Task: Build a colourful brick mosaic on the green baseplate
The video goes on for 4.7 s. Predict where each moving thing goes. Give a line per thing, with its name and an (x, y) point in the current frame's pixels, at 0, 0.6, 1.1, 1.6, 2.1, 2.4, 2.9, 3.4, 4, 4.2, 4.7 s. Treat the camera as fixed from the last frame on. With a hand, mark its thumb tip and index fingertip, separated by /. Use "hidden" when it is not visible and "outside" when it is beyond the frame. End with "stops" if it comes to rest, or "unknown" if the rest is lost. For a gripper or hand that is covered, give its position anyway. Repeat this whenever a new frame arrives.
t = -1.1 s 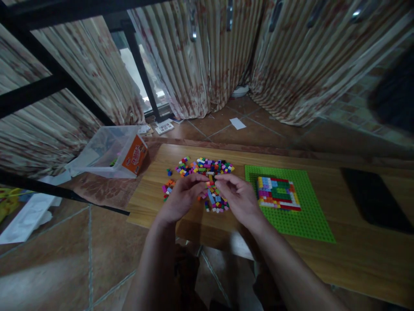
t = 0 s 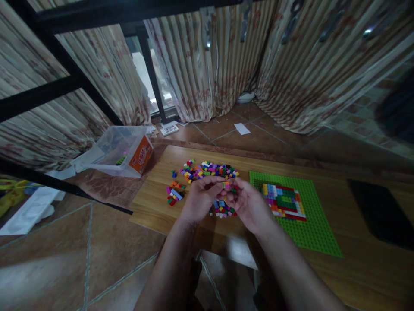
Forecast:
small dark green brick: hidden hidden hidden hidden hidden hidden hidden (198, 194) (220, 187) (222, 189) (230, 191)
left hand: (228, 185)/(227, 182) (228, 183)/(225, 180) (230, 183)/(228, 185) (241, 197)/(244, 196) (168, 187)/(171, 179) (169, 201)/(168, 196) (179, 201)/(176, 195) (202, 201)/(206, 184) (223, 188)/(217, 181) (224, 188)/(218, 181) (229, 188)/(220, 183)
right hand: (234, 179)/(230, 185) (233, 182)/(232, 184) (227, 184)/(228, 191) (235, 180)/(233, 187) (229, 187)/(232, 181) (231, 181)/(234, 177) (219, 184)/(221, 177) (216, 189)/(215, 188) (220, 190)/(221, 193) (224, 190)/(223, 191) (225, 188)/(227, 194)

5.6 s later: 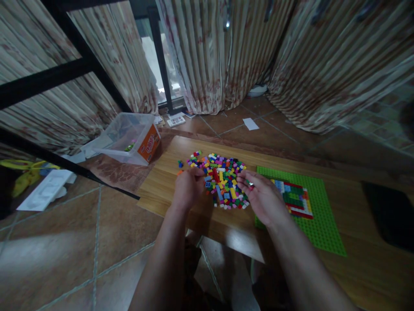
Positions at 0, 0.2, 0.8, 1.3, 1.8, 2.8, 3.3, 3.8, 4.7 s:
left hand: (202, 178)/(206, 176) (198, 178)/(202, 175) (191, 170)/(193, 163) (194, 175)/(202, 171) (215, 177)/(220, 176) (224, 179)/(228, 179) (206, 175)/(213, 171) (199, 168)/(203, 166) (188, 179)/(192, 177)
right hand: (245, 174)/(245, 174) (244, 170)/(242, 171) (240, 171)/(238, 170) (239, 172)/(237, 175) (237, 171)/(234, 174) (233, 179)/(232, 180) (237, 180)/(233, 178) (246, 178)/(241, 178) (244, 179)/(240, 179)

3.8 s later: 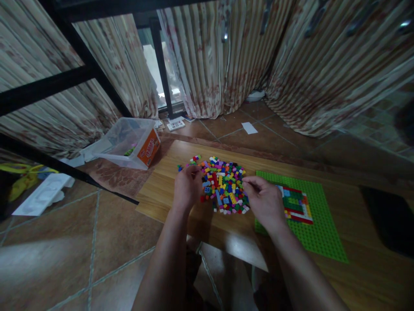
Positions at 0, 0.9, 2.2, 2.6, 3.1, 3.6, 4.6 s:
left hand: (199, 173)/(202, 171) (187, 184)/(192, 181) (203, 163)/(203, 156) (200, 158)/(204, 158) (192, 154)/(198, 160) (190, 154)/(197, 159) (198, 159)/(199, 165)
right hand: (245, 183)/(241, 183) (243, 184)/(240, 184) (216, 164)/(211, 160) (216, 156)/(212, 155) (202, 158)/(200, 160) (204, 160)/(200, 163) (204, 168)/(203, 168)

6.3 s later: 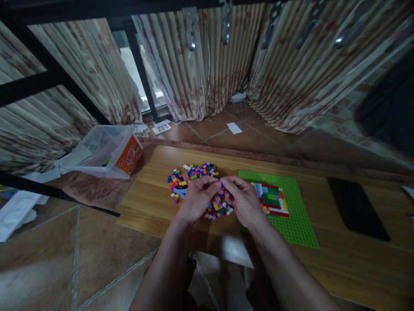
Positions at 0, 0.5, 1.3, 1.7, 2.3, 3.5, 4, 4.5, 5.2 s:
left hand: (225, 183)/(222, 190) (223, 184)/(222, 190) (203, 189)/(205, 192) (175, 180)/(181, 174) (182, 178)/(184, 176) (197, 177)/(197, 176) (182, 178)/(191, 172) (185, 181)/(189, 183) (193, 178)/(195, 178)
right hand: (221, 179)/(222, 184) (221, 183)/(221, 185) (217, 190)/(216, 189) (217, 191)/(216, 186) (219, 189)/(215, 189) (218, 186)/(217, 187) (219, 189)/(217, 190) (219, 188)/(216, 191) (218, 187)/(215, 187)

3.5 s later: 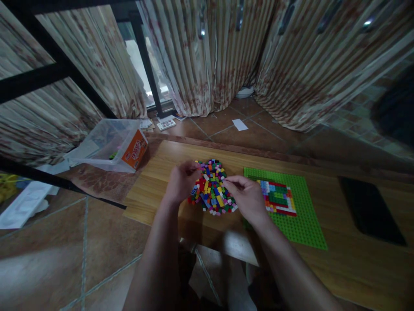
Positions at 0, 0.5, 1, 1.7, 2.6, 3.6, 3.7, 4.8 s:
long red brick: hidden hidden (201, 184) (201, 184) (201, 184) (201, 184) (201, 184) (230, 182)
left hand: (203, 173)/(202, 171) (187, 173)/(196, 167) (190, 176)/(194, 178) (198, 173)/(200, 174) (200, 176)/(201, 176) (201, 192)/(205, 177) (202, 191)/(205, 177) (238, 199)/(235, 177)
right hand: (224, 182)/(223, 184) (224, 185)/(222, 187) (225, 185)/(222, 187) (224, 183)/(221, 183) (220, 184)/(221, 184) (219, 191)/(215, 195) (216, 193)/(212, 198) (231, 184)/(227, 185)

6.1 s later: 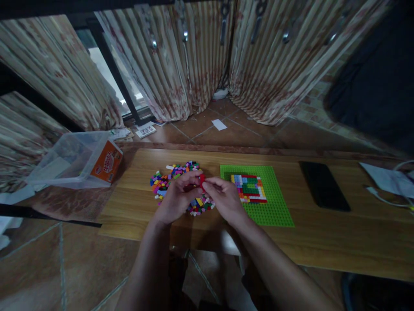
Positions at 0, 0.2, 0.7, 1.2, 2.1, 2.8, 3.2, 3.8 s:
long red brick: (202, 181) (210, 179) (278, 169) (254, 184) (253, 184) (251, 184) (252, 184) hidden
left hand: (206, 190)/(204, 175) (214, 190)/(213, 175) (224, 191)/(225, 183) (229, 190)/(233, 181) (240, 194)/(245, 182) (244, 196)/(244, 184) (246, 197)/(245, 182) (186, 165)/(186, 161)
right hand: (203, 183)/(200, 184) (210, 184)/(207, 185) (278, 171)/(273, 170) (259, 184)/(252, 185) (266, 175)/(263, 177) (255, 179)/(255, 177) (258, 177)/(256, 176) (238, 185)/(234, 184)

